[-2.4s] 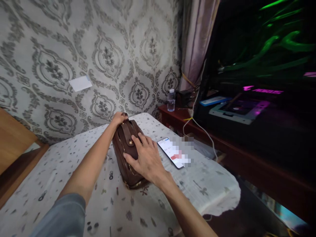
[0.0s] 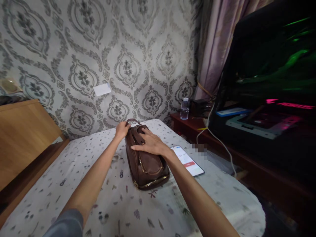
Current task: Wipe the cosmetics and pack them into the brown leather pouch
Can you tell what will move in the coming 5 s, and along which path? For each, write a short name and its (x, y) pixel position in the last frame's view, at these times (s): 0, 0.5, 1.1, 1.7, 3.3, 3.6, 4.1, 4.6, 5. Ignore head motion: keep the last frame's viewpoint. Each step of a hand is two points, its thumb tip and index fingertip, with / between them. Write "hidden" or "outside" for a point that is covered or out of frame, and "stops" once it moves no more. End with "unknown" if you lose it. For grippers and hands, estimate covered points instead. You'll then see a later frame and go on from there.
right hand: (131, 148)/(137, 139) (134, 141)/(135, 136) (151, 138)/(147, 133) (149, 139)/(146, 134) (135, 158)/(137, 143) (135, 158)/(137, 143) (135, 157)/(138, 144) (139, 158)/(148, 142) (139, 158)/(149, 144)

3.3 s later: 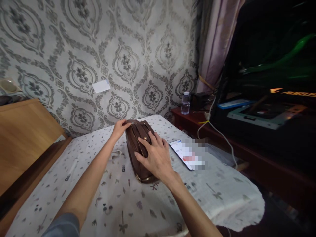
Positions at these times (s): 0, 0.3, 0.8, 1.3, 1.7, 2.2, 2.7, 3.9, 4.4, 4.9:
left hand: (131, 123)/(130, 126) (132, 121)/(130, 124) (133, 122)/(133, 126) (144, 122)/(142, 122) (145, 121)/(142, 124) (147, 122)/(145, 124) (130, 129)/(132, 130) (149, 127)/(146, 129) (153, 129)/(147, 132) (154, 138)/(153, 133)
right hand: (136, 152)/(138, 139) (137, 152)/(138, 139) (136, 152)/(139, 139) (140, 153)/(149, 136) (140, 153)/(149, 138) (141, 152)/(150, 138) (141, 153)/(149, 138) (147, 158)/(155, 143) (147, 157)/(155, 142) (141, 163)/(151, 142)

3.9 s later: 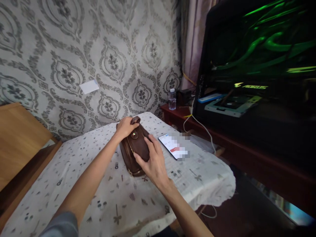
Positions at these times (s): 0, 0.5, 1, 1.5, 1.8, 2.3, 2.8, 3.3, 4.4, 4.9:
left hand: (138, 123)/(135, 125) (141, 125)/(136, 128) (142, 133)/(142, 129) (143, 143)/(140, 128) (139, 150)/(144, 140) (136, 137)/(139, 135) (134, 138)/(138, 136) (135, 146)/(142, 140) (135, 151)/(142, 141) (134, 151)/(144, 141)
right hand: (136, 152)/(143, 137) (137, 151)/(143, 137) (131, 157)/(139, 137) (149, 156)/(145, 142) (146, 157)/(145, 141) (144, 156)/(143, 141) (140, 138)/(138, 136) (143, 143)/(140, 135) (149, 146)/(142, 132) (144, 152)/(148, 132)

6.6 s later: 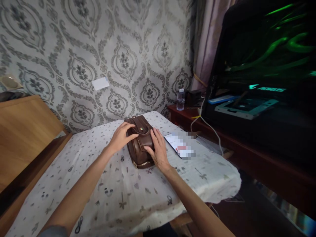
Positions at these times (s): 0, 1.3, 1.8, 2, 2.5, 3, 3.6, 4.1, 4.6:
left hand: (137, 133)/(136, 126) (130, 126)/(135, 124) (135, 134)/(138, 133) (136, 136)/(139, 137) (140, 132)/(143, 127) (149, 129)/(147, 127) (149, 131)/(146, 129) (147, 123)/(143, 126) unknown
right hand: (144, 145)/(150, 129) (147, 144)/(150, 129) (147, 145)/(144, 134) (143, 148)/(144, 134) (143, 148)/(152, 133) (144, 149)/(149, 136) (150, 147)/(150, 138) (149, 146)/(155, 134) (149, 146)/(159, 132)

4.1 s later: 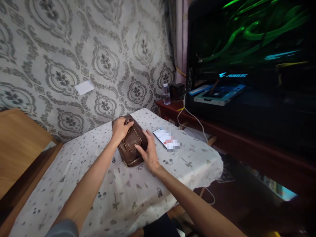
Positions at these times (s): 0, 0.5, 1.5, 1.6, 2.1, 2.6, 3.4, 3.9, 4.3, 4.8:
right hand: (136, 144)/(141, 131) (136, 144)/(145, 129) (134, 145)/(143, 130) (135, 145)/(143, 130) (134, 146)/(143, 131) (133, 146)/(142, 130) (134, 146)/(142, 131) (138, 142)/(143, 131) (137, 142)/(141, 131) (141, 138)/(140, 132)

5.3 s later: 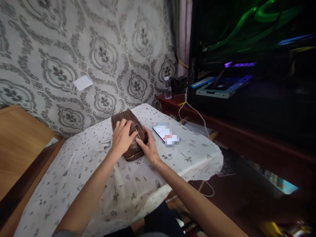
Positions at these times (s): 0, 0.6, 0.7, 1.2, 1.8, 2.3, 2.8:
left hand: (135, 130)/(134, 125) (136, 124)/(135, 128) (136, 125)/(135, 129) (138, 129)/(136, 132) (133, 120)/(132, 127) (134, 131)/(132, 126) (133, 133)/(135, 123)

